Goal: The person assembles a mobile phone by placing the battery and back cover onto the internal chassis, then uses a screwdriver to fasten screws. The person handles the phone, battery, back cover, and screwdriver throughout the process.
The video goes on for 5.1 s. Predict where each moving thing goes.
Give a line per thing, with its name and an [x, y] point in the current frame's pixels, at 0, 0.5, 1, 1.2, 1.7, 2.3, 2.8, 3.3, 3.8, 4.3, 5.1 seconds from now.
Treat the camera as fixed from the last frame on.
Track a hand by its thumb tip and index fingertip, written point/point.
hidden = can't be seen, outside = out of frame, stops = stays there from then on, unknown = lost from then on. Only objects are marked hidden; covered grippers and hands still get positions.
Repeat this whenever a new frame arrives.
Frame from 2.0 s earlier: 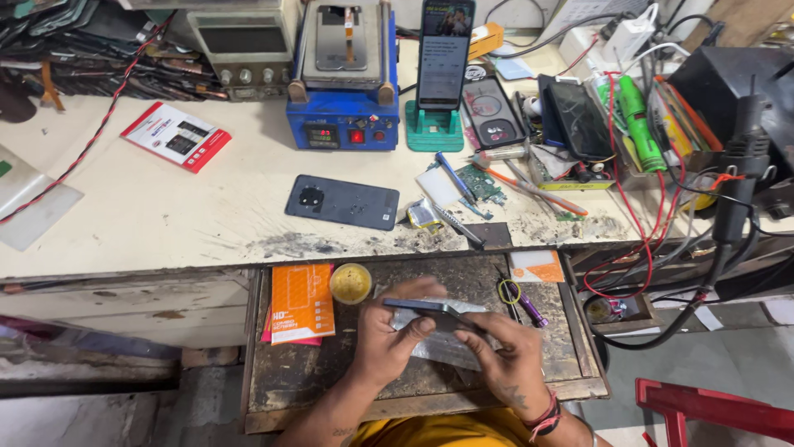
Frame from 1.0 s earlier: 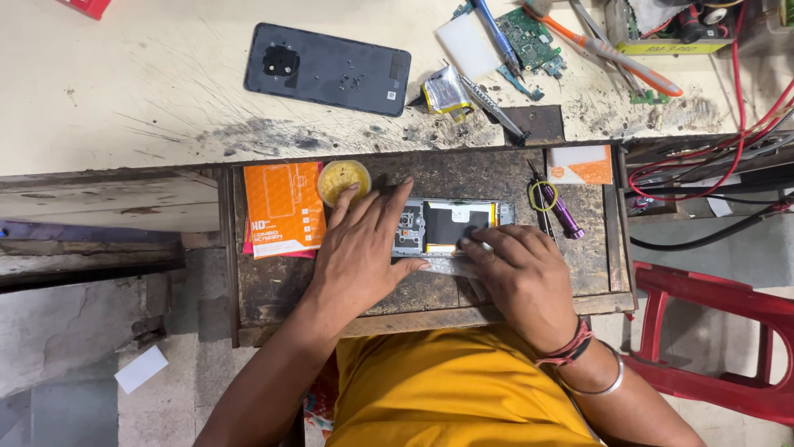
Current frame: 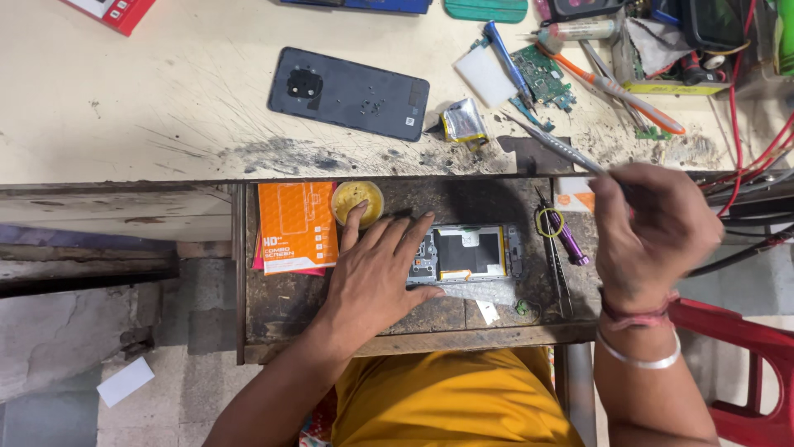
silver screwdriver: [568, 151] [502, 245] [476, 174] [471, 112] [454, 98] [450, 101] [476, 112] [538, 95] [473, 79] stops
blue screwdriver: [510, 65] [510, 65] [510, 65] [510, 65] [510, 65] [510, 65] [510, 65] [510, 65] [510, 56] [511, 62] [519, 102]
left hand: [439, 295]/[424, 213] [445, 243]/[448, 240] [431, 204]/[413, 204] [394, 183]/[383, 199] [414, 191]/[399, 207] [416, 191]/[401, 209] [409, 184]/[397, 178] [422, 201]/[415, 197] [426, 208]/[420, 203] [430, 207]/[425, 201] [442, 211]/[437, 204]
right hand: [600, 172]/[617, 175] [529, 247]/[540, 230] [495, 166]/[517, 141] [482, 102]/[509, 83] [466, 89]/[493, 83] [462, 92]/[487, 79] [489, 104]/[515, 95] [521, 102]/[530, 55] [497, 48]/[511, 25] [493, 54]/[497, 24] [523, 98]/[539, 90]

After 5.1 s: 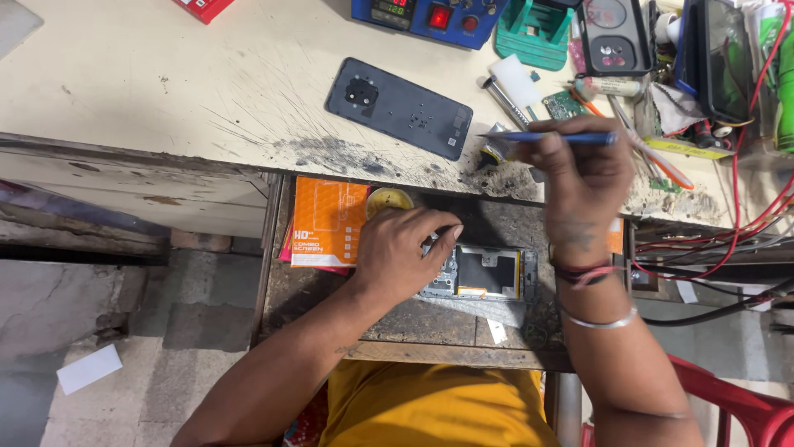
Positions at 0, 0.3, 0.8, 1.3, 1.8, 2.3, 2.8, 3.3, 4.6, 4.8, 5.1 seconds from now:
blue screwdriver: [552, 138] [496, 142] [489, 143] [560, 228] [534, 251] [530, 252] [526, 254] [512, 257] [461, 256] stops
left hand: [457, 231]/[453, 224] [454, 231]/[451, 223] [455, 231]/[451, 224] [463, 235]/[453, 206] [463, 250]/[459, 230] [462, 248]/[455, 239] [463, 262]/[462, 236] [446, 263]/[450, 228] [431, 250]/[445, 232] [428, 251]/[444, 233] [435, 250]/[443, 233]
right hand: [549, 137]/[564, 132] [483, 140]/[495, 133] [474, 141]/[488, 134] [549, 232]/[572, 223] [528, 261]/[548, 254] [525, 260]/[544, 253] [523, 261]/[545, 259] [503, 270]/[539, 233] [462, 284]/[467, 258] stops

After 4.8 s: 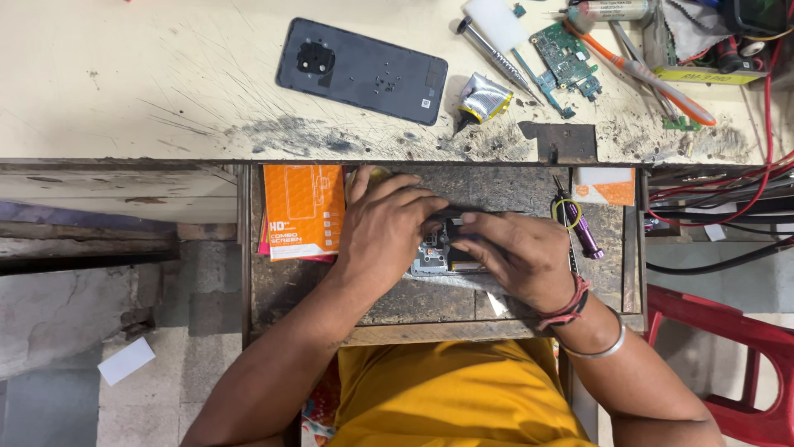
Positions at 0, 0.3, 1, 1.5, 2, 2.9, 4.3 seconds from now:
blue screwdriver: [457, 223] [453, 224] [457, 223] [456, 224] [493, 215] [476, 68] [530, 189]
left hand: [427, 222]/[442, 201] [434, 221]/[441, 201] [429, 223]/[444, 201] [435, 216]/[445, 203] [443, 222]/[447, 205] [452, 220]/[458, 203] [459, 225]/[457, 215]
right hand: [459, 251]/[463, 220] [461, 251]/[460, 225] [463, 245]/[465, 218] [465, 244]/[468, 214] [484, 225]/[506, 186] [466, 64]/[510, 59] [523, 184]/[563, 163]

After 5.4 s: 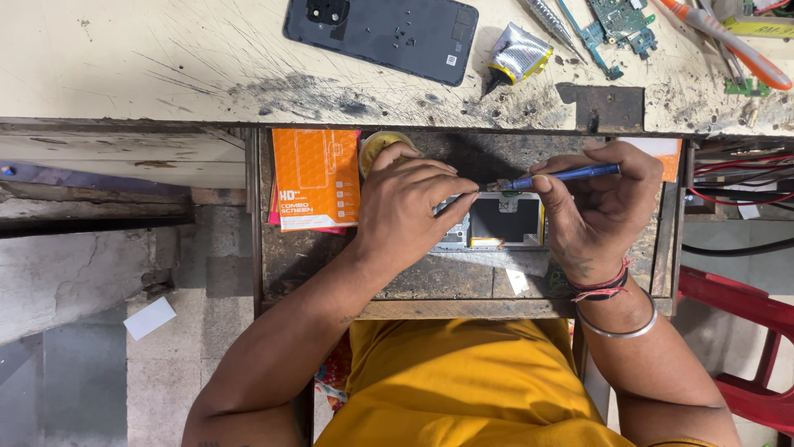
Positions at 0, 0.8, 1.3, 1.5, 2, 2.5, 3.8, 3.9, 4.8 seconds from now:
blue screwdriver: [552, 178] [541, 186] [545, 182] [541, 181] [527, 177] [497, 186] [497, 181] stops
left hand: [471, 195]/[470, 188] [470, 195]/[466, 187] [468, 192]/[465, 183] [458, 189]/[457, 181] [457, 188]/[455, 186] [455, 187]/[456, 189] [451, 186]/[452, 188] stops
right hand: [538, 177]/[595, 162] [531, 193]/[581, 169] [537, 185]/[592, 166] [526, 188]/[583, 155] [504, 183]/[545, 146] [498, 192]/[504, 160] [490, 186]/[499, 144] [490, 191]/[490, 151] [483, 189]/[488, 149]

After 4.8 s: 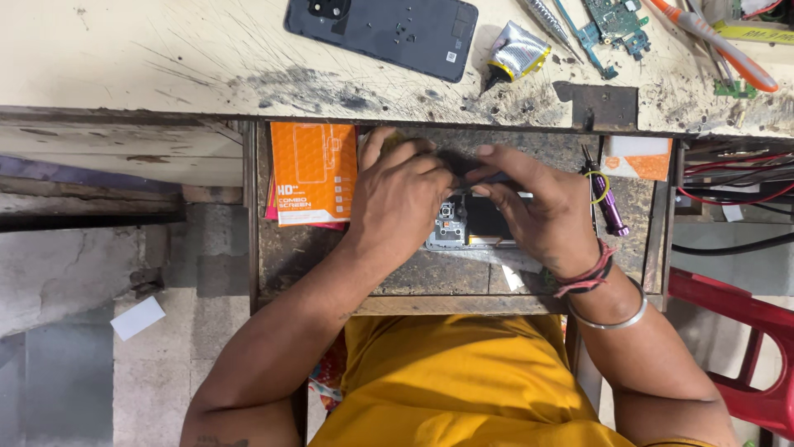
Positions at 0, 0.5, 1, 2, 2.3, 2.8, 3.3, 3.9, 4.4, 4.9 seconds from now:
blue screwdriver: [486, 180] [532, 164] [530, 166] [527, 173] [530, 171] [501, 176] [488, 193] [450, 205] [446, 207] [455, 199]
left hand: [441, 183]/[442, 187] [455, 189]/[451, 182] [462, 195]/[452, 184] [467, 195]/[454, 185] [460, 176]/[455, 169] [444, 169]/[446, 157] [441, 180]/[448, 172] [434, 183]/[442, 184] [437, 182]/[443, 182] [443, 186]/[437, 187]
right hand: [478, 187]/[484, 147] [510, 169]/[567, 127] [510, 174]/[562, 139] [503, 180]/[558, 143] [507, 178]/[562, 145] [477, 184]/[515, 139] [468, 204]/[499, 159] [454, 218]/[448, 195] [449, 222]/[442, 200] [452, 207]/[456, 177]

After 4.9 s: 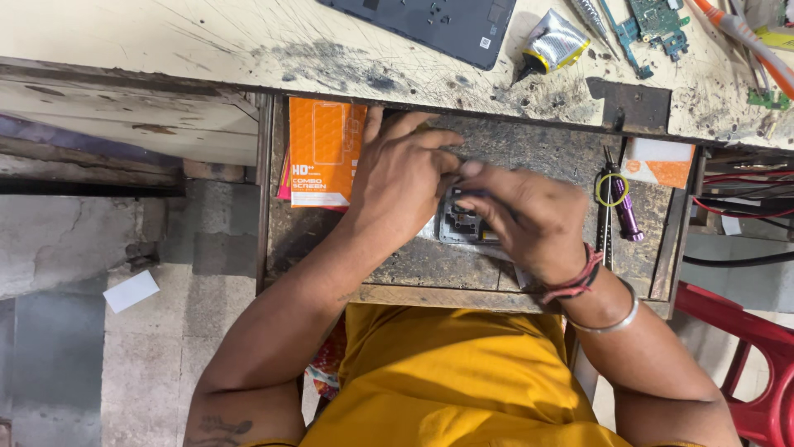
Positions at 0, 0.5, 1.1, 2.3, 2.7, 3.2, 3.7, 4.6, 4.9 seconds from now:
open phone chassis with battery: [506, 216] [504, 217] [507, 216] [501, 220] [496, 218] [474, 210] [452, 207] [476, 198] [479, 202]
blue screwdriver: [469, 192] [465, 197] [470, 194] [467, 193] [461, 182] [432, 182] [460, 173] [468, 193] [499, 192]
left hand: [454, 179]/[448, 179] [450, 179]/[447, 177] [449, 175]/[451, 174] [424, 238]/[437, 241] [419, 237]/[429, 236] [399, 230]/[412, 225] [386, 215]/[400, 212] [407, 219]/[414, 215] [422, 213]/[427, 203]
right hand: [464, 201]/[472, 170] [460, 208]/[464, 172] [468, 207]/[471, 169] [473, 198]/[472, 178] [449, 189]/[456, 146] [426, 186]/[419, 147] [470, 191]/[472, 144] [456, 241]/[470, 174] [481, 204]/[487, 199]

